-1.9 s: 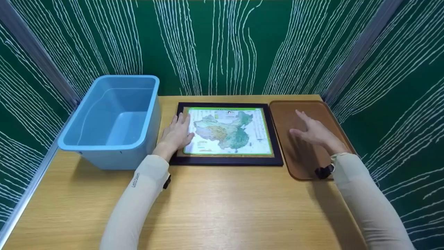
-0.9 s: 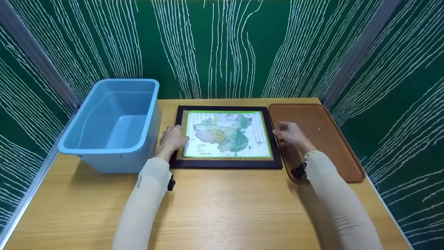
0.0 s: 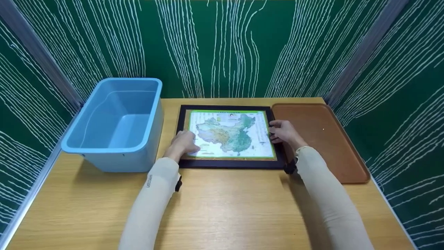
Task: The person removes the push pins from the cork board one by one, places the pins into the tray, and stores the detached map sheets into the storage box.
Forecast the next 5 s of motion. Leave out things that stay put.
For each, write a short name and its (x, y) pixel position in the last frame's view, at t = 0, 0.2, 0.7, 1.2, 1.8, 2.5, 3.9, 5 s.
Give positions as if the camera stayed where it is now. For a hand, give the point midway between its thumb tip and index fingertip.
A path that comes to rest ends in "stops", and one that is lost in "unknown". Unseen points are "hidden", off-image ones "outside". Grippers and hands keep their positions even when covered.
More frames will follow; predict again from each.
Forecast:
right hand: (277, 125) (275, 124) (260, 120) (247, 116) (240, 114) stops

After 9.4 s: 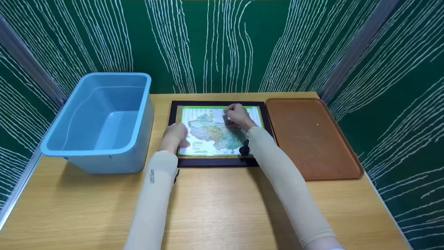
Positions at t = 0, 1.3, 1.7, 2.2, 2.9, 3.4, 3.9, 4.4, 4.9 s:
small dark push pin: (224, 110) (283, 116) (292, 128) (295, 128) stops
right hand: (234, 110) (292, 113) (301, 126) (305, 128) stops

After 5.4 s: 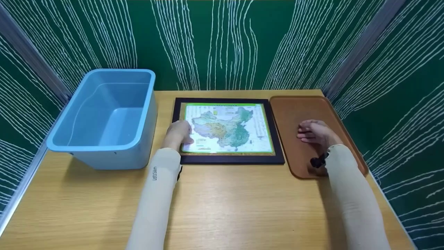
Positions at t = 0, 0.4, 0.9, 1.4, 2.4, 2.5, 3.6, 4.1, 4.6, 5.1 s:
right hand: (309, 123) (301, 118) (284, 119) (282, 117) (275, 114) (276, 113) (278, 115) (282, 116) (274, 121) (274, 128)

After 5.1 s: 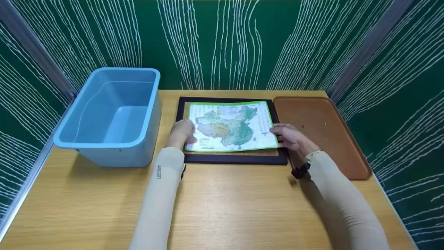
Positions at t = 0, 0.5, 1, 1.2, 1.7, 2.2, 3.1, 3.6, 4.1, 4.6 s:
green-bordered map sheet: (230, 127) (230, 127) (230, 127) (230, 126) (231, 123) (230, 122) (230, 124) (232, 123) (234, 122) (233, 110)
left hand: (203, 136) (204, 135) (204, 135) (204, 134) (205, 128) (204, 128) (193, 130) (197, 130) (199, 127) (197, 117)
right hand: (277, 129) (277, 130) (278, 131) (278, 131) (278, 128) (279, 128) (277, 130) (282, 131) (285, 127) (288, 119)

